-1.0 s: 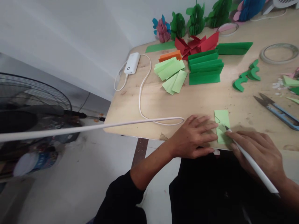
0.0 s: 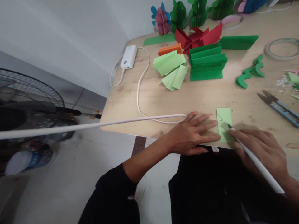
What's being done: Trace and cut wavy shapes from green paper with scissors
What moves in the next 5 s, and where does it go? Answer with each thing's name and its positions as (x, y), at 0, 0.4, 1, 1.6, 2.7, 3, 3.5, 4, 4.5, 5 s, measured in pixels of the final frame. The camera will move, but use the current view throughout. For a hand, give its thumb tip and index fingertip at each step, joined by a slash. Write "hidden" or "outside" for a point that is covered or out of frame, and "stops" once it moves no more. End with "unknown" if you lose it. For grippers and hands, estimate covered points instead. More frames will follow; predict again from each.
white pen: (257, 162) (257, 161) (257, 161) (257, 161) (256, 136) (256, 137) (257, 137) (256, 138) (256, 137) (258, 139)
right hand: (235, 141)/(227, 129) (235, 142)/(228, 130) (235, 141)/(229, 129) (235, 141)/(229, 130) (234, 131)/(231, 130) (233, 131)/(230, 129) (234, 131)/(230, 129) (234, 131)/(230, 129) (233, 131)/(230, 129) (236, 133)/(232, 131)

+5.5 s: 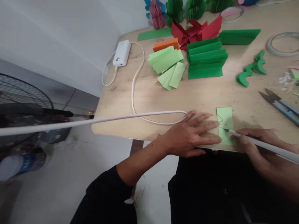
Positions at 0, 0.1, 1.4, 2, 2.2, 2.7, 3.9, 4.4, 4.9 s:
white pen: (265, 146) (265, 146) (264, 152) (264, 153) (263, 153) (265, 153) (258, 143) stops
right hand: (240, 138)/(236, 134) (241, 138)/(237, 134) (243, 142)/(240, 142) (242, 143)/(239, 142) (242, 143)/(239, 142) (245, 144)/(235, 135) (240, 137)/(238, 138) stops

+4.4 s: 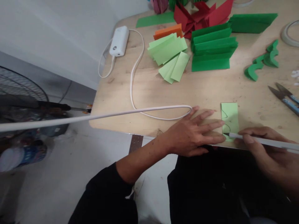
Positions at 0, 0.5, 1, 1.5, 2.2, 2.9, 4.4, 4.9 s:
white pen: (265, 141) (266, 141) (267, 141) (267, 141) (271, 139) (268, 139) (269, 138) (270, 137)
right hand: (244, 135)/(241, 137) (245, 135)/(241, 137) (245, 135)/(241, 137) (247, 135)/(243, 137) (251, 133)/(248, 136) (247, 134)/(243, 136) (248, 132)/(245, 135) (248, 131)/(246, 134)

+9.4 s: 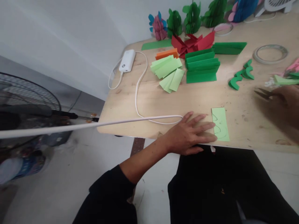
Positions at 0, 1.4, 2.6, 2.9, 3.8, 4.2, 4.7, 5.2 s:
blue-handled snips: hidden (241, 125) (246, 134) (274, 136) (279, 131) (282, 132) (276, 135) (254, 164)
light green wavy paper template: (219, 124) (219, 124) (219, 124) (221, 128) (240, 130) (242, 130) (240, 130) (261, 145)
left hand: (202, 150)/(213, 140) (202, 149)/(213, 139) (214, 137)/(213, 139) (215, 140)/(213, 143) (231, 145)/(223, 135) (244, 148)/(230, 143) (238, 142)/(231, 145) (257, 155)/(244, 156)

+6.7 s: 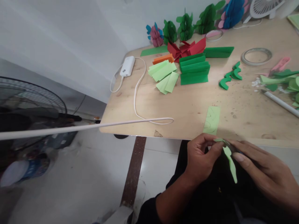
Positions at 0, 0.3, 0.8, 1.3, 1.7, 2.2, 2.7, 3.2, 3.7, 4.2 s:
light green wavy paper template: (228, 153) (227, 152) (237, 154) (229, 153) (230, 154) (230, 155) (230, 155) (230, 156) (231, 157) (236, 157)
left hand: (225, 143)/(221, 144) (225, 144)/(221, 145) (229, 143)/(221, 146) (228, 143)/(222, 145) (226, 143)/(223, 146) (231, 144)/(221, 146) stops
right hand: (233, 156)/(222, 139) (233, 156)/(221, 140) (234, 156)/(221, 142) (235, 157)/(222, 140) (235, 156)/(221, 140) (235, 156)/(222, 142) (234, 158)/(222, 141) (237, 159)/(224, 145) stops

